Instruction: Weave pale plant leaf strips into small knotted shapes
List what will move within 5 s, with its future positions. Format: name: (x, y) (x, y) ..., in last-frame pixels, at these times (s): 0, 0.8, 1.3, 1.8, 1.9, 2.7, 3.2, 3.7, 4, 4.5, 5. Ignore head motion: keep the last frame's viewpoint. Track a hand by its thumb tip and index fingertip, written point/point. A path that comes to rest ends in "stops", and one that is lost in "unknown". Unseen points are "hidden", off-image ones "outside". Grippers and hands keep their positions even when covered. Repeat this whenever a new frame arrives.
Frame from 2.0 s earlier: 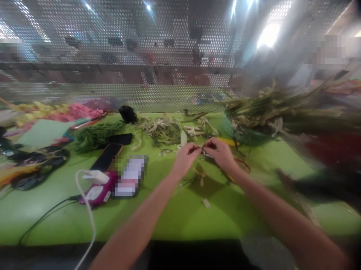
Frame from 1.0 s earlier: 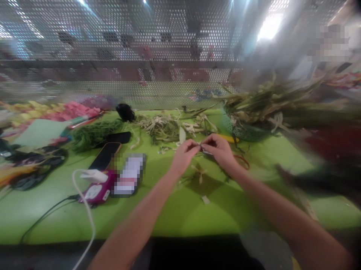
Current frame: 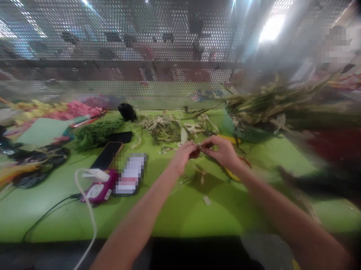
pale woven leaf knot with trailing strips: (202, 174) (202, 174) (203, 172) (200, 147) (201, 147) (202, 149) (201, 149) (200, 148) stops
thin pale leaf strip: (199, 146) (203, 144) (209, 137) (204, 144) (203, 144) hidden hidden hidden hidden hidden hidden
left hand: (198, 148)/(197, 151) (202, 148)/(201, 147) (203, 173)/(202, 168) (203, 152)/(201, 146) (204, 152)/(203, 147) (205, 149)/(203, 147) (205, 148)/(203, 147) (201, 149)/(200, 150) (201, 149)/(201, 150) (205, 148)/(203, 149) (200, 146)/(199, 145)
right hand: (202, 149)/(202, 147) (204, 143)/(207, 143) (210, 138)/(212, 138) (206, 144)/(208, 143) (204, 145)/(207, 144) (206, 146)/(206, 146) (205, 147)/(205, 147) (204, 149)/(206, 149) (203, 148)/(203, 145) (205, 145)/(206, 147) (204, 145)/(204, 147)

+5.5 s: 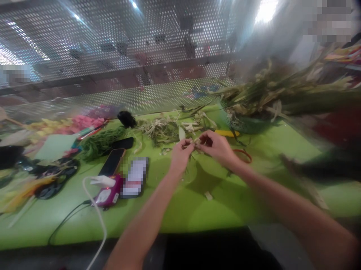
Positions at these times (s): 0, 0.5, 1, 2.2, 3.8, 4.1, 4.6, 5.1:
pale woven leaf knot with trailing strips: (193, 145) (195, 144) (183, 138) (188, 138) (179, 134) (179, 133) (172, 133) (171, 139)
yellow-handled scissors: (226, 161) (226, 161) (228, 163) (224, 166) hidden (204, 160) (202, 155) (221, 164)
left hand: (195, 145)/(194, 145) (197, 144)/(196, 145) (183, 137)/(182, 138) (189, 140)/(187, 139) (180, 125)/(181, 126) (181, 125)/(181, 127) (172, 124)/(172, 125) (166, 132)/(167, 132)
right hand: (198, 146)/(199, 143) (203, 140)/(203, 141) (229, 161)/(226, 156) (207, 142)/(202, 132) unknown

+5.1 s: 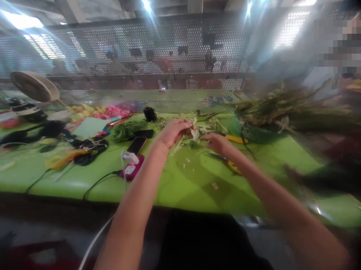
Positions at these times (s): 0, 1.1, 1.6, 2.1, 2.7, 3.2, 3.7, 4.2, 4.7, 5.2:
pale woven leaf knot with trailing strips: (194, 131) (214, 143) (213, 146) stops
left hand: (192, 125)/(192, 126) (215, 142)/(213, 144) (216, 144)/(214, 145) (216, 147)/(214, 148) (212, 142)/(210, 144) (213, 148)/(213, 148) (216, 143)/(211, 144) (212, 150)/(212, 149) (216, 149)/(215, 148) (213, 147)/(210, 147)

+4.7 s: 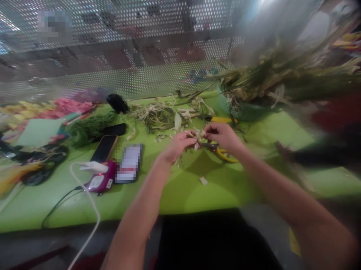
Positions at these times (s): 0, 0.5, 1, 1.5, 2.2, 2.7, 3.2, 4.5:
left hand: (200, 139)/(199, 138) (197, 137)/(194, 137) (203, 147)/(201, 145) (196, 135)/(192, 135) (199, 139)/(196, 137) (195, 140)/(193, 142) (199, 147)/(197, 144) (194, 133)/(196, 129)
right hand: (202, 135)/(204, 136) (202, 137)/(201, 140) (204, 140)/(205, 141) (202, 138)/(199, 141) (200, 137)/(202, 139) (201, 139)/(201, 143) (199, 143)/(202, 144) (203, 135)/(206, 135)

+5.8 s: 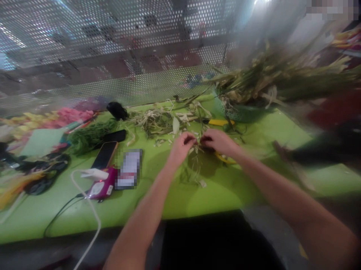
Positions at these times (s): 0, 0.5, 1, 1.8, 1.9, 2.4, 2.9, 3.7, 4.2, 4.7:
right hand: (204, 143)/(201, 143) (198, 140)/(202, 142) (199, 137)/(200, 140) (202, 141)/(202, 143) (203, 142)/(202, 143) (201, 143)/(198, 141) (201, 143)/(200, 144) (204, 139)/(200, 138) (200, 139)/(199, 138) (207, 135)/(206, 137)

